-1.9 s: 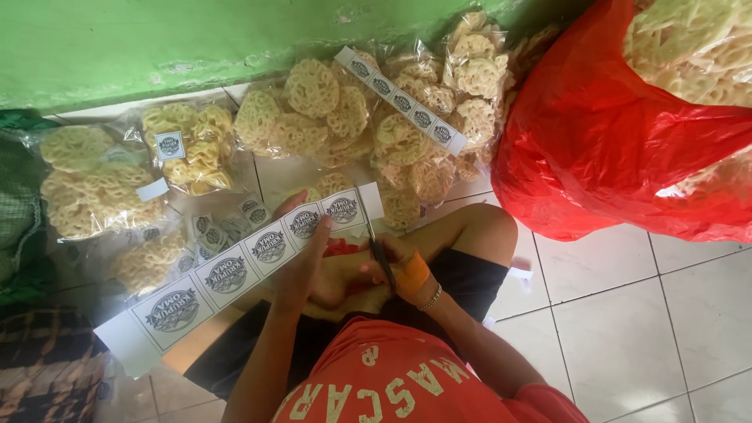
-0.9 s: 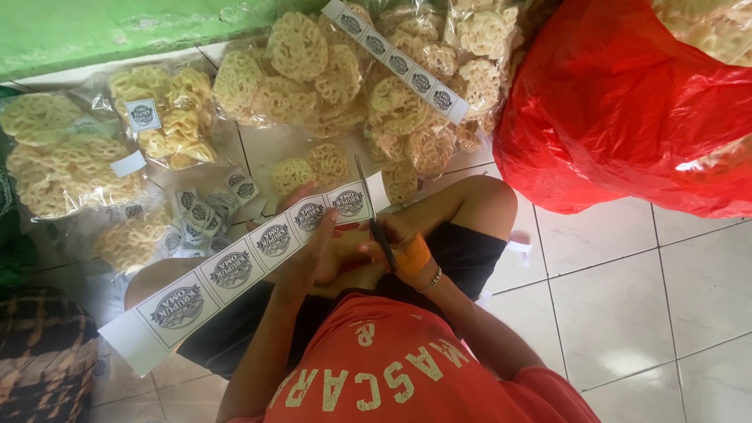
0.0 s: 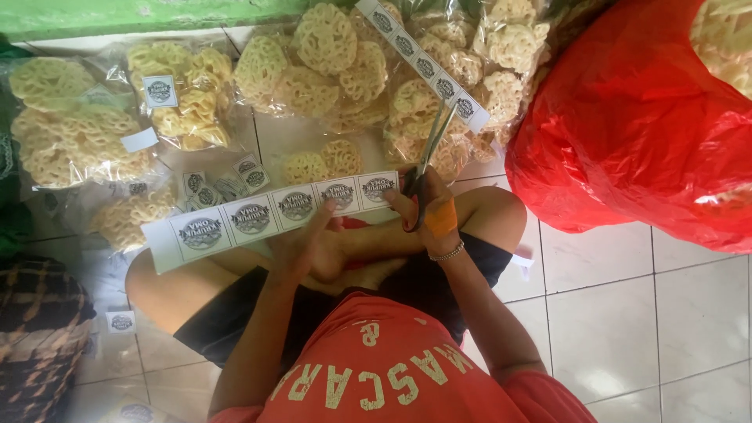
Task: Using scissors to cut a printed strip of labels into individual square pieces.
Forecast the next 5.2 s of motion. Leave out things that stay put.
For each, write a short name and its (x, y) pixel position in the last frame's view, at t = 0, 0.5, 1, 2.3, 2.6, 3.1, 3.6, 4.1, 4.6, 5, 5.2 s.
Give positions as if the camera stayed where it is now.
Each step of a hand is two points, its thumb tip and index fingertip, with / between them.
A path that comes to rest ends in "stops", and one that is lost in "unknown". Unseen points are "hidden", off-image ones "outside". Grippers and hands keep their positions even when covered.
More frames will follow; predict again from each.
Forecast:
black-handled scissors: (422, 170) (358, 230) (362, 223) (366, 220) (367, 217) (368, 217) (369, 215) (375, 212) (375, 211) (377, 208) (400, 195)
printed label strip: (275, 214) (252, 210) (260, 216) (265, 213) (267, 212) (271, 213) (275, 216) (285, 219) (283, 219) (267, 224) (272, 224)
left hand: (337, 203)/(322, 195) (312, 184)/(311, 189) (320, 200)/(322, 200) (324, 199)/(329, 198) (326, 197)/(333, 202) (338, 201)/(320, 191) (347, 209)/(324, 196) (355, 215)/(326, 193) (348, 215)/(330, 195) (348, 214)/(332, 202) (359, 217)/(341, 206)
right hand: (381, 196)/(398, 175) (351, 255)/(350, 252) (354, 250)/(353, 249) (358, 243)/(357, 227) (355, 244)/(356, 228) (355, 246)/(357, 228) (356, 245)/(360, 228) (359, 240)/(363, 229) (359, 240)/(363, 227) (361, 233)/(369, 225) (365, 218)/(373, 203)

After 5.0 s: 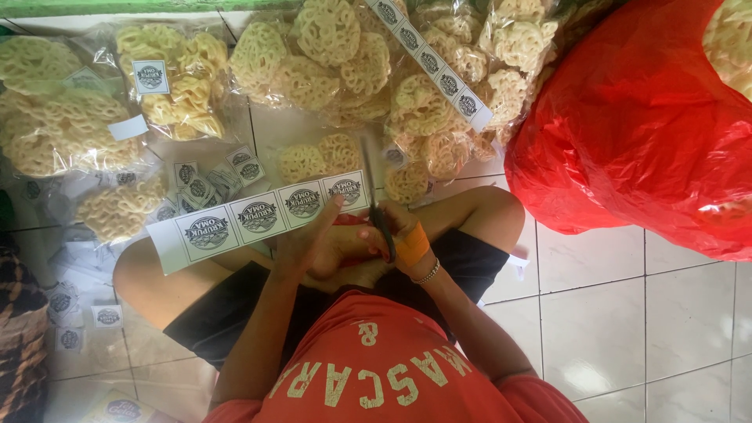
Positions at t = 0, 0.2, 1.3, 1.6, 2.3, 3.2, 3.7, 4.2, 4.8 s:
black-handled scissors: (375, 203) (398, 191) (361, 220) (362, 219) (360, 219) (358, 215) (358, 212) stops
printed label strip: (261, 217) (266, 217) (284, 199) (285, 198) (285, 200) (285, 200) (288, 201) (297, 205) (297, 204)
left hand: (344, 209)/(329, 196) (355, 213)/(336, 201) (338, 192)/(311, 178) (334, 199)/(305, 179) (337, 200)/(306, 173) (333, 200)/(301, 176) (337, 202)/(305, 175) (346, 205)/(325, 185) (347, 209)/(317, 181)
right hand: (358, 229)/(366, 221) (363, 213)/(371, 198) (351, 240)/(349, 233) (354, 236)/(352, 238) (355, 241)/(350, 242) (346, 241)/(346, 226) (345, 243)/(346, 224) stops

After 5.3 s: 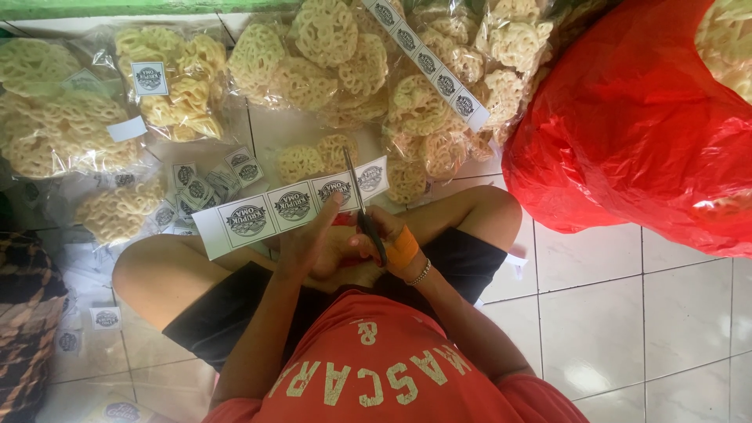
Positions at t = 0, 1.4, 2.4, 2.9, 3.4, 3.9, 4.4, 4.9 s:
black-handled scissors: (362, 209) (356, 231) (358, 215) (357, 214) (356, 215) (356, 214) (356, 211) (362, 211)
printed label strip: (294, 204) (288, 183) (308, 183) (308, 184) (308, 186) (307, 186) (309, 185) (320, 194)
left hand: (344, 210)/(323, 192) (311, 174)/(314, 193) (327, 188)/(327, 178) (327, 189)/(329, 181) (333, 185)/(324, 179) (333, 192)/(318, 177) (330, 186)/(327, 182) (353, 202)/(331, 187)
right hand: (348, 240)/(353, 226) (347, 250)/(338, 235) (351, 244)/(343, 226) (344, 237)/(345, 232) (343, 237)/(342, 231) (342, 239)/(346, 227) (341, 239)/(346, 221) (346, 235)/(345, 220)

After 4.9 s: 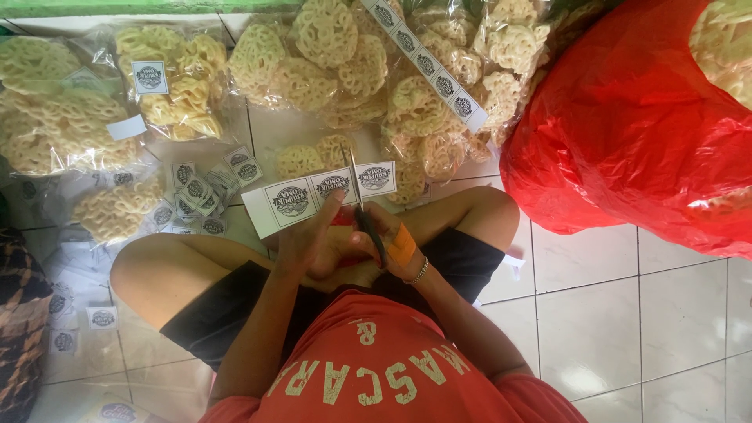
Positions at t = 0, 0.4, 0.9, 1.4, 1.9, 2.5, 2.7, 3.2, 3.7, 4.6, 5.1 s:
black-handled scissors: (362, 211) (361, 209) (360, 208) (361, 209) (397, 192) (358, 230) (349, 222) (354, 217) (352, 215) (358, 213) (359, 210)
printed label strip: (320, 195) (320, 194) (319, 195) (300, 201) (320, 205) (307, 171) (323, 181) (329, 181) (329, 180) (339, 189) (340, 188)
left hand: (353, 203)/(330, 189) (350, 213)/(326, 193) (347, 196)/(342, 220) (344, 200)/(339, 220) (349, 208)/(354, 202) (306, 175)/(310, 184) (322, 187)/(305, 183) (331, 200)/(313, 187) (326, 193)/(317, 183) (353, 194)/(330, 188) (340, 196)/(329, 188)
right hand: (346, 235)/(345, 220) (346, 236)/(349, 222) (345, 238)/(350, 220) (346, 238)/(351, 221) (362, 211)/(375, 194) (345, 252)/(343, 229) (336, 251)/(332, 227) (340, 244)/(339, 235) (343, 240)/(342, 228) stops

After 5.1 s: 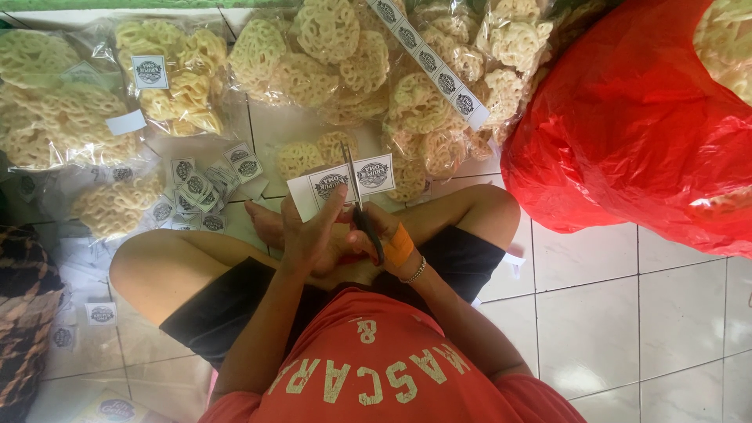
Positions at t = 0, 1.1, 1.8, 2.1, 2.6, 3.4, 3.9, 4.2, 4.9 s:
black-handled scissors: (360, 207) (363, 205) (391, 195) (392, 188) (398, 188) (357, 216) (357, 211) (356, 209) (365, 210)
printed label strip: (341, 184) (332, 191) (327, 186) (356, 223) (332, 177) (334, 173) (334, 174) (335, 173) (345, 184)
left hand: (341, 193)/(330, 185) (366, 192)/(339, 185) (348, 207)/(344, 190) (346, 240)/(354, 194) (326, 188)/(323, 181) (330, 188)/(320, 171) (332, 190)/(322, 172) (332, 190)/(323, 172) (344, 198)/(333, 178)
right hand: (343, 234)/(346, 222) (348, 230)/(355, 223) (362, 210)/(367, 193) (359, 210)/(371, 189) (366, 204)/(375, 186) (339, 240)/(339, 233) (346, 236)/(344, 232) (342, 236)/(343, 226) (351, 238)/(351, 231)

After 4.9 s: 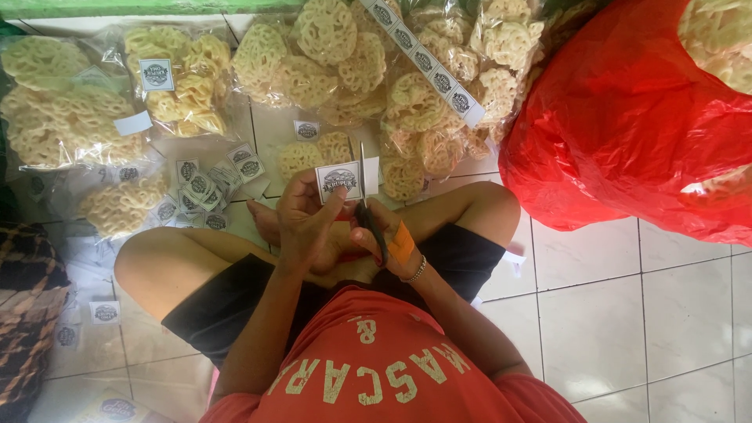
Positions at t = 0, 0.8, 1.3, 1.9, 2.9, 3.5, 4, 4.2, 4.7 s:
black-handled scissors: (364, 206) (364, 205) (365, 205) (460, 216) (487, 279) hidden hidden hidden hidden
printed label strip: (345, 181) (344, 181) (344, 180) (253, 177) hidden hidden hidden hidden hidden
cut square labels: (371, 174) (371, 174) (371, 174) (371, 174) (373, 174) (351, 162) (247, 173) stops
left hand: (345, 194)/(333, 176) (344, 195)/(333, 179) (345, 195)/(334, 178) (262, 181)/(258, 177) (370, 187)/(363, 184) (336, 168)/(326, 151) (230, 168)/(199, 146) (279, 155)/(274, 131) (289, 156)/(288, 145)
right hand: (351, 232)/(352, 226) (351, 230)/(353, 218) (350, 228)/(353, 216) (432, 216)/(447, 209) (483, 278)/(484, 276) (479, 272)/(478, 269) (479, 274)/(476, 264) stops

